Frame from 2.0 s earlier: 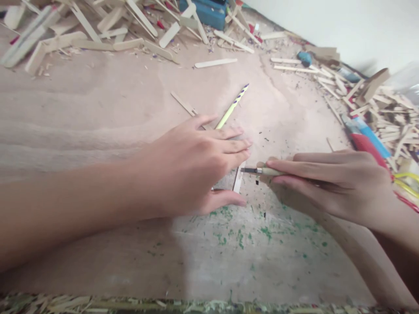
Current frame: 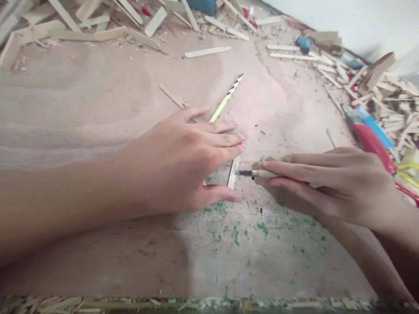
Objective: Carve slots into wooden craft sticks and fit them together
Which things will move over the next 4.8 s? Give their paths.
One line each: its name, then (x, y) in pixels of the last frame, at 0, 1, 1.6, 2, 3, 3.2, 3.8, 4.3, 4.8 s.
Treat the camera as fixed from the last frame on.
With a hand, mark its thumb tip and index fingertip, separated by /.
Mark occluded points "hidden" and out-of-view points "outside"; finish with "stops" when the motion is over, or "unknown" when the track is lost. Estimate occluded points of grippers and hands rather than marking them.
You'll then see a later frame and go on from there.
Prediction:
wooden-handled carving chisel: (285, 177) (286, 176) (305, 144) (298, 148) (291, 156) (291, 158) (295, 150) (368, 118) (350, 96)
slotted wooden craft stick: (234, 172) (234, 173) (234, 165) (238, 158) (240, 153) (240, 153) (244, 164) (232, 137) (224, 140)
left hand: (242, 193)/(245, 155) (240, 195)/(248, 158) (236, 166)/(227, 164) (241, 165)/(230, 169) (223, 155)/(222, 165) (223, 155)/(221, 165) (219, 146)/(234, 161) (250, 126)/(242, 111) (248, 121)/(236, 109)
right hand: (275, 177)/(261, 171) (278, 178)/(263, 170) (284, 143)/(272, 139) (286, 153)/(270, 140) (278, 159)/(265, 151) (279, 159)/(266, 152) (284, 150)/(270, 141) (322, 124)/(323, 129) unknown

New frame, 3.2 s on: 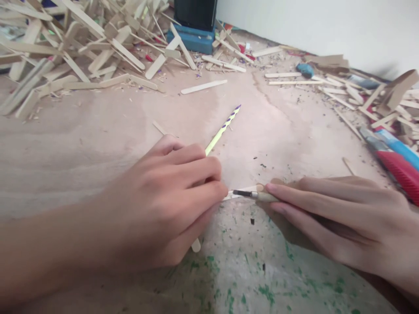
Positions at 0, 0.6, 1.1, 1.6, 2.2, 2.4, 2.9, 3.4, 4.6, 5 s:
wooden-handled carving chisel: (295, 203) (299, 193) (389, 172) (355, 154) hidden hidden (271, 125) hidden (269, 138) (273, 131)
slotted wooden craft stick: (233, 194) (237, 210) (215, 190) (207, 190) (206, 193) stops
left hand: (213, 197)/(212, 207) (208, 187)/(225, 205) (237, 175)/(223, 163) (234, 169)/(218, 159) (233, 167)/(219, 163) (232, 167)/(221, 163) (233, 170)/(218, 168) (243, 176)/(217, 168) (230, 168)/(216, 168) (228, 167)/(219, 166)
right hand: (280, 203)/(264, 193) (286, 189)/(267, 180) (326, 171)/(330, 176) unknown

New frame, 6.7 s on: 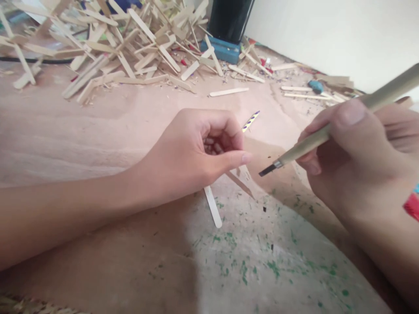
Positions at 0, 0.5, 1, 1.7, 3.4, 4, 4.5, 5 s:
wooden-handled carving chisel: (340, 122) (384, 152) (359, 177) (355, 160) (328, 218) (329, 175) (346, 167) (346, 166)
slotted wooden craft stick: (246, 177) (248, 191) (250, 191) (250, 190) (246, 189) (249, 189) stops
left hand: (249, 160)/(238, 161) (236, 182)/(233, 190) (238, 185)/(229, 196) (237, 184)/(221, 198) stops
right hand: (321, 107)/(305, 130) (333, 146)/(338, 161) unknown

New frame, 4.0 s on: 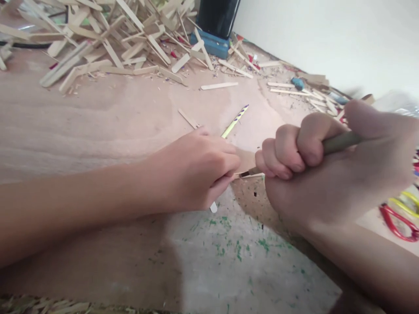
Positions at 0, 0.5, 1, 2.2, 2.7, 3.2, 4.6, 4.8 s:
wooden-handled carving chisel: (308, 152) (321, 144) (320, 143) (308, 157) (306, 162) (306, 178) (307, 156) (306, 156)
right hand: (308, 81)/(332, 163) (303, 51)/(356, 153) (308, 59)/(340, 154) unknown

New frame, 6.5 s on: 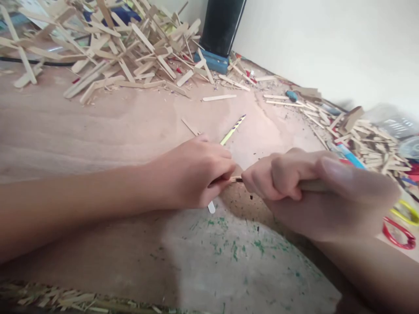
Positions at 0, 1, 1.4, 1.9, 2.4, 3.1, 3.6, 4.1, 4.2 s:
wooden-handled carving chisel: (298, 183) (299, 175) (286, 173) (292, 174) (296, 163) (301, 160) (300, 163) (302, 166) (308, 168)
left hand: (226, 177)/(217, 187) (226, 180)/(218, 186) (225, 178)/(219, 186) (227, 177)/(216, 186) (228, 177)/(216, 185) (232, 169)/(218, 178) (228, 172)/(218, 181) stops

